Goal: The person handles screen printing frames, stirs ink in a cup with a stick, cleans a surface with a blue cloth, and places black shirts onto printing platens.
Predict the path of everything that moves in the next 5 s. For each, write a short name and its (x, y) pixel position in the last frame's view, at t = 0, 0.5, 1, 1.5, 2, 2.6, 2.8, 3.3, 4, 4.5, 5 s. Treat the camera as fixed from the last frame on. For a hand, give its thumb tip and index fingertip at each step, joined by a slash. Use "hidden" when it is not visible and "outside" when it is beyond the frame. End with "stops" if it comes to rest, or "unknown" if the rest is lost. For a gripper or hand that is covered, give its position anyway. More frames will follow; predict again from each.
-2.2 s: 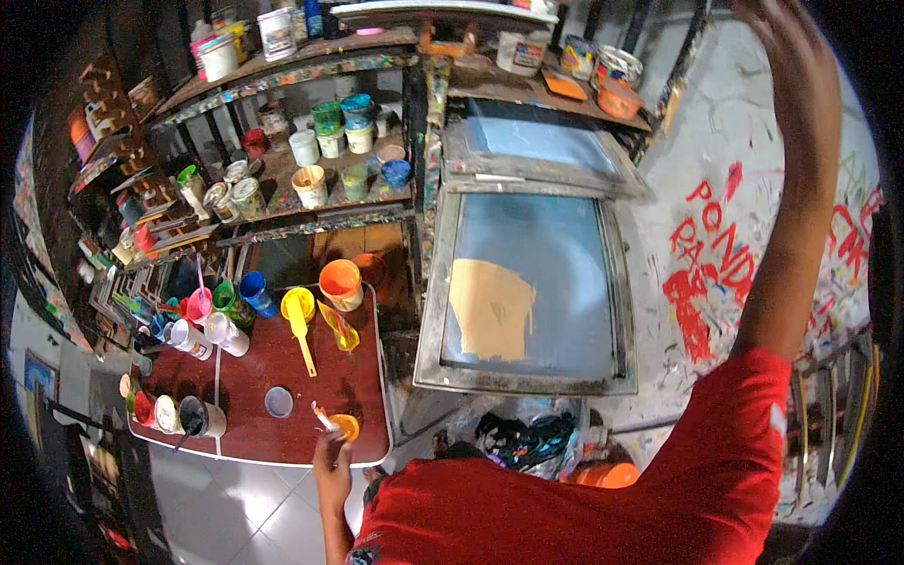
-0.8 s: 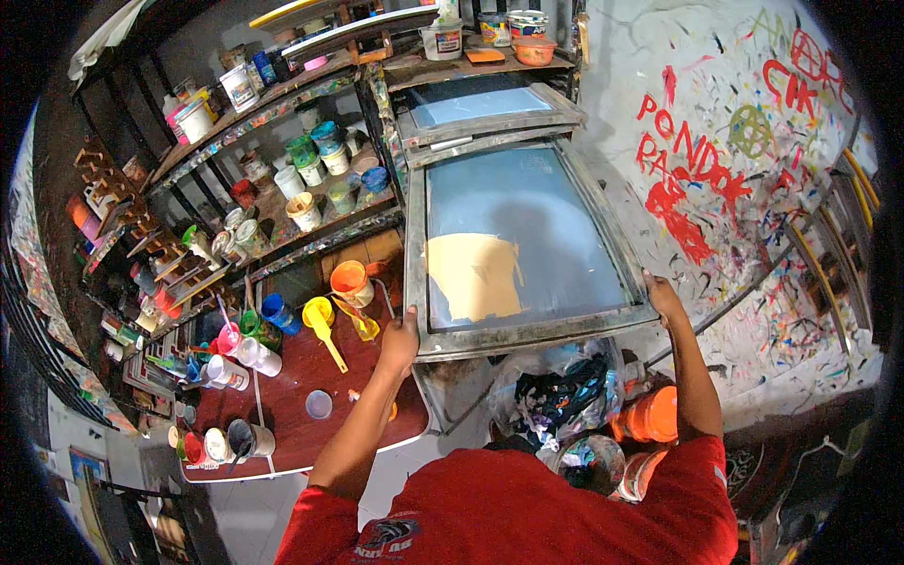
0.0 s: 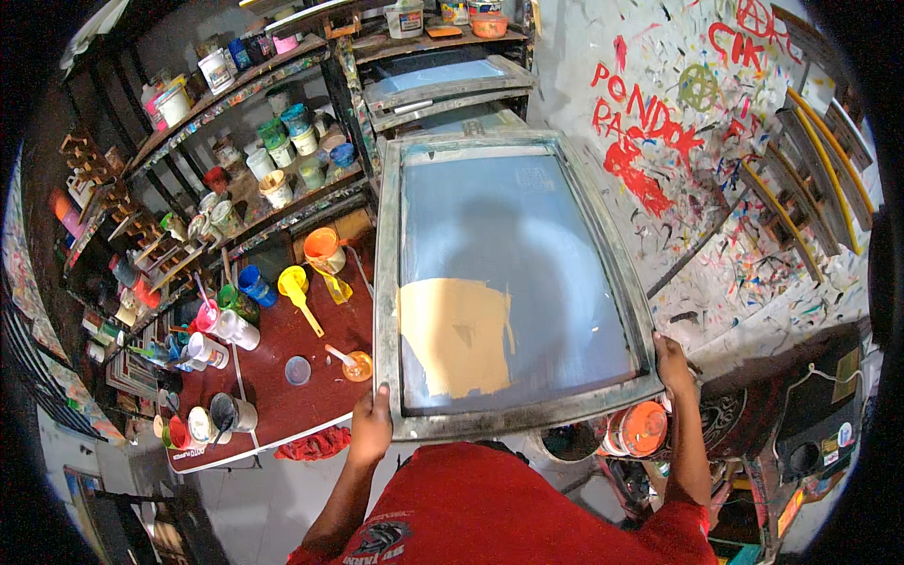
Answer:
blue mesh screen frame with cream ink patch: (511, 280) (553, 316) (526, 209) (505, 177) (509, 161) (487, 144) (489, 140) (487, 143) (482, 136) (478, 128) (483, 127)
left hand: (384, 387)/(394, 399) (412, 437)/(421, 436) (363, 280)/(380, 299) (363, 238)/(378, 263) (369, 223)/(384, 243) (354, 194)/(369, 208) (353, 196)/(366, 208) (354, 204)/(370, 211) (348, 192)/(361, 206) (346, 181)/(354, 196) (355, 180)/(361, 198)
right hand: (659, 337)/(652, 346) (706, 413)/(700, 415) (723, 310)/(705, 311) (701, 259)/(684, 260) (692, 242)/(678, 244) (662, 205)/(652, 208) (658, 196)/(650, 202) (657, 197)/(651, 203) (660, 194)/(650, 198) (649, 174)/(641, 178) (650, 168)/(645, 174)

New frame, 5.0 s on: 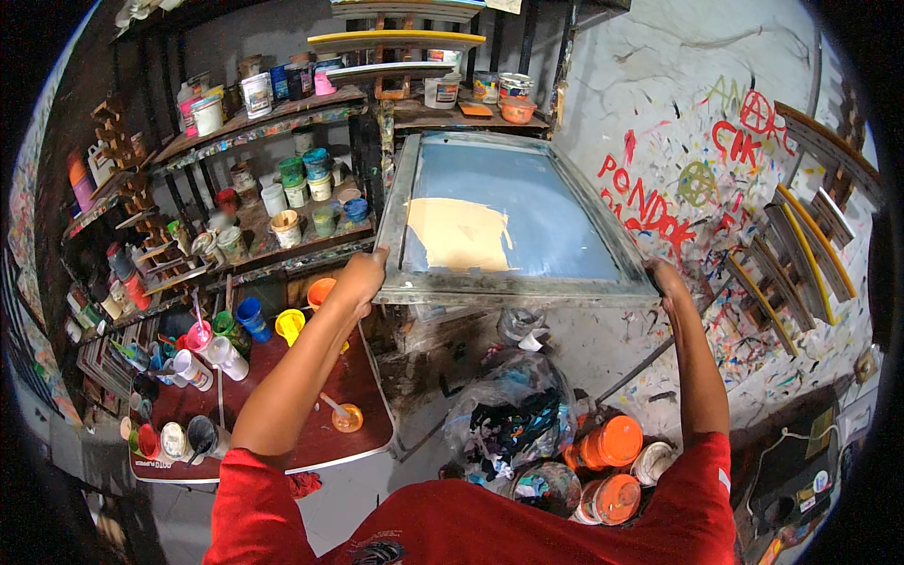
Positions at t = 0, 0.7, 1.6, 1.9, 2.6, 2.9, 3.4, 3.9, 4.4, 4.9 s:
blue mesh screen frame with cream ink patch: (503, 215) (498, 209) (514, 196) (502, 188) (495, 172) (486, 161) (473, 151) stops
left hand: (384, 246)/(383, 263) (384, 249)/(386, 263) (409, 227)/(413, 240) (402, 218)/(406, 227) (392, 186)/(394, 198) (389, 172)/(395, 182) (367, 151)/(377, 157) (353, 141)/(350, 158) (355, 148)/(365, 162) (374, 301)/(423, 339)
right hand: (642, 262)/(637, 267) (628, 248)/(625, 253) (620, 221)/(614, 227) (610, 207)/(602, 213) (585, 184)/(578, 189) (571, 171)/(563, 176) (560, 152)/(552, 158) (550, 136)/(541, 148) (573, 148)/(566, 153) (491, 343)/(487, 346)

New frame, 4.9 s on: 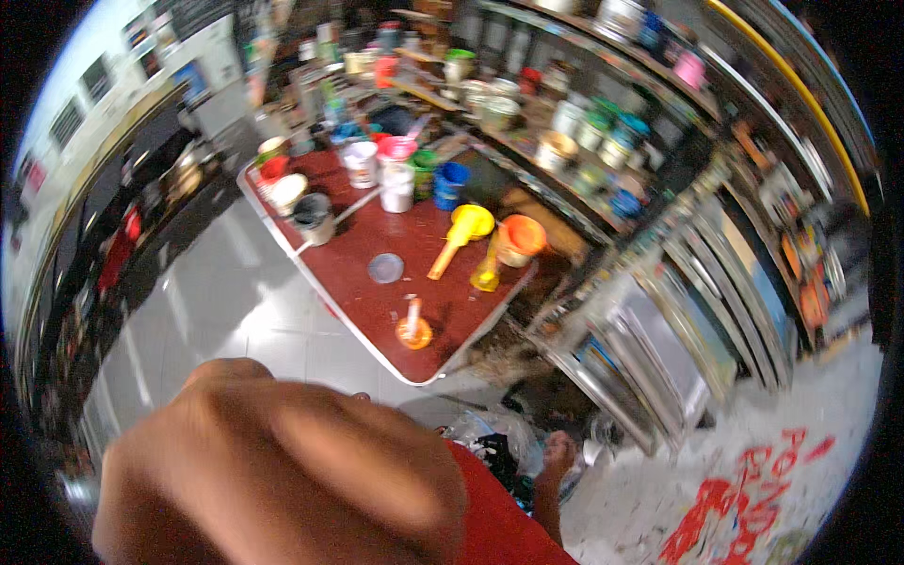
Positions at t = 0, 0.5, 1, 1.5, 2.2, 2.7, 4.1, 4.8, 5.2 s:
right hand: (563, 433)/(559, 430) (371, 355)/(366, 353) (304, 349)/(312, 350) (137, 284)/(135, 296) (114, 216)/(119, 231) (120, 175)/(111, 197) (158, 169)/(159, 170) (130, 178)/(129, 183) (139, 186)/(139, 191)

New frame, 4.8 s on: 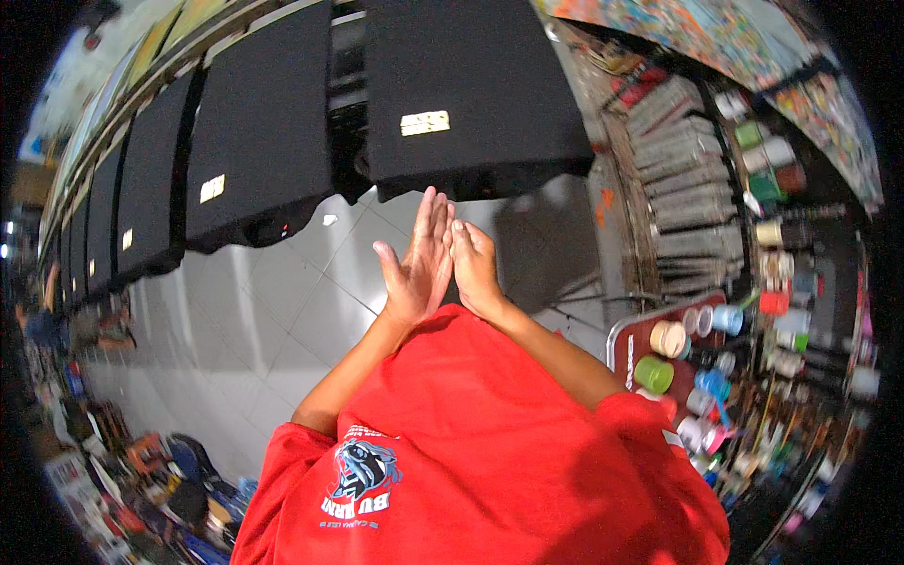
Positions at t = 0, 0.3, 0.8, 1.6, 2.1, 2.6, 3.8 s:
small cup of orange ink: (614, 541) (614, 541) (614, 541) (614, 541) (615, 532) outside outside
white ink stirring stick: hidden hidden (625, 548) (625, 548) (631, 539) outside outside
left hand: (365, 243)/(431, 192) (428, 292)/(488, 267) (444, 439)/(466, 421) (596, 540)/(625, 530) (619, 530)/(638, 522) outside outside
right hand: (455, 226)/(444, 234) (484, 280)/(467, 269) (435, 506)/(436, 495) outside/(451, 564) outside outside outside

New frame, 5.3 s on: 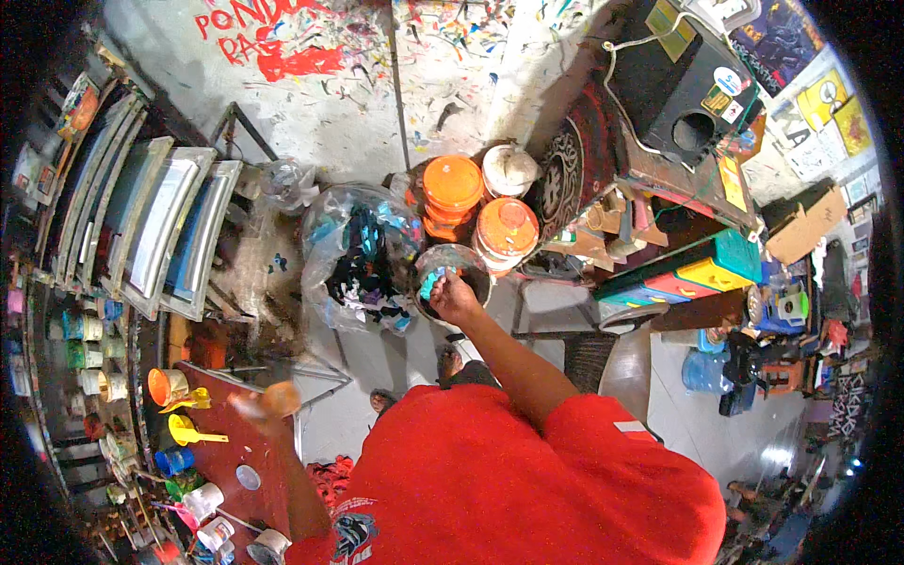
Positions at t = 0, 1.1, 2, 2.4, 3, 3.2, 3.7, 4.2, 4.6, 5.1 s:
small cup of orange ink: (281, 398) (262, 427) stops
white ink stirring stick: (246, 405) (241, 438) stops
left hand: (250, 391)/(238, 387) (267, 438)/(255, 441) (393, 284)/(407, 269) (363, 239)/(379, 235) (350, 209)/(371, 202) (366, 209)/(374, 215) (368, 204)/(379, 218) (366, 202)/(381, 202) (357, 193)/(353, 179) (345, 227)/(353, 223)
right hand: (450, 266)/(446, 279) (424, 279)/(418, 289) (392, 270)/(395, 262) (351, 264)/(362, 234) (366, 224)/(378, 198) (369, 214)/(378, 184) (369, 211)/(392, 177) (373, 216)/(391, 203) (374, 193)/(363, 207) (348, 225)/(357, 224)

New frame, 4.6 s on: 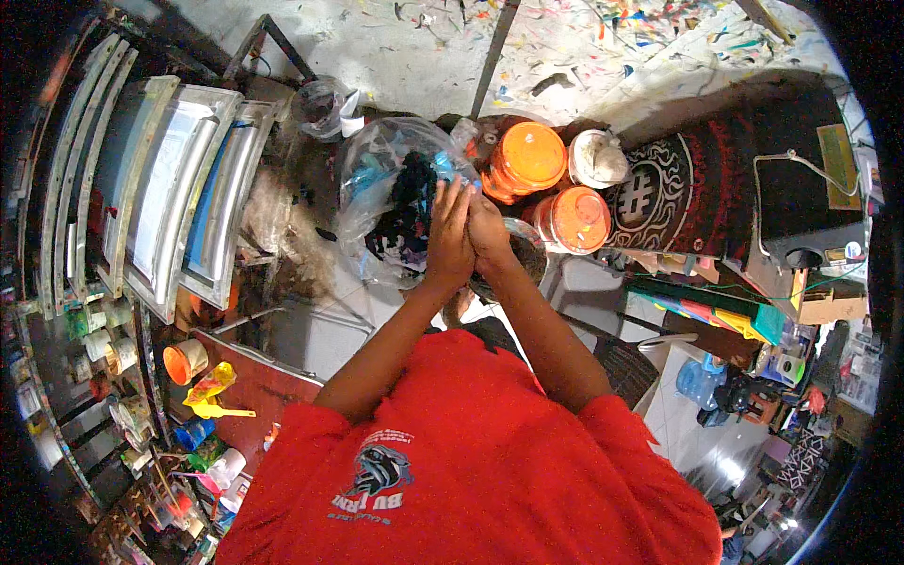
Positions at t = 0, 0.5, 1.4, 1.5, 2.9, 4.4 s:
clear plastic bag of fabric scraps: (398, 198) (398, 198) (398, 198) (398, 198) (420, 187) (405, 201)
bunch of dark fabric scraps: (412, 181) (412, 181) (418, 176) (420, 179) (392, 202) (403, 239)
left hand: (454, 204)/(446, 176) (420, 224)/(425, 211) (406, 183)/(396, 168) (415, 177)/(407, 159) (432, 201)/(428, 193) (449, 272)/(450, 261)
right hand: (469, 196)/(448, 205) (431, 233)/(434, 220) (427, 198)/(438, 189) (421, 203)/(429, 192) (448, 226)/(451, 216) (460, 270)/(449, 263)

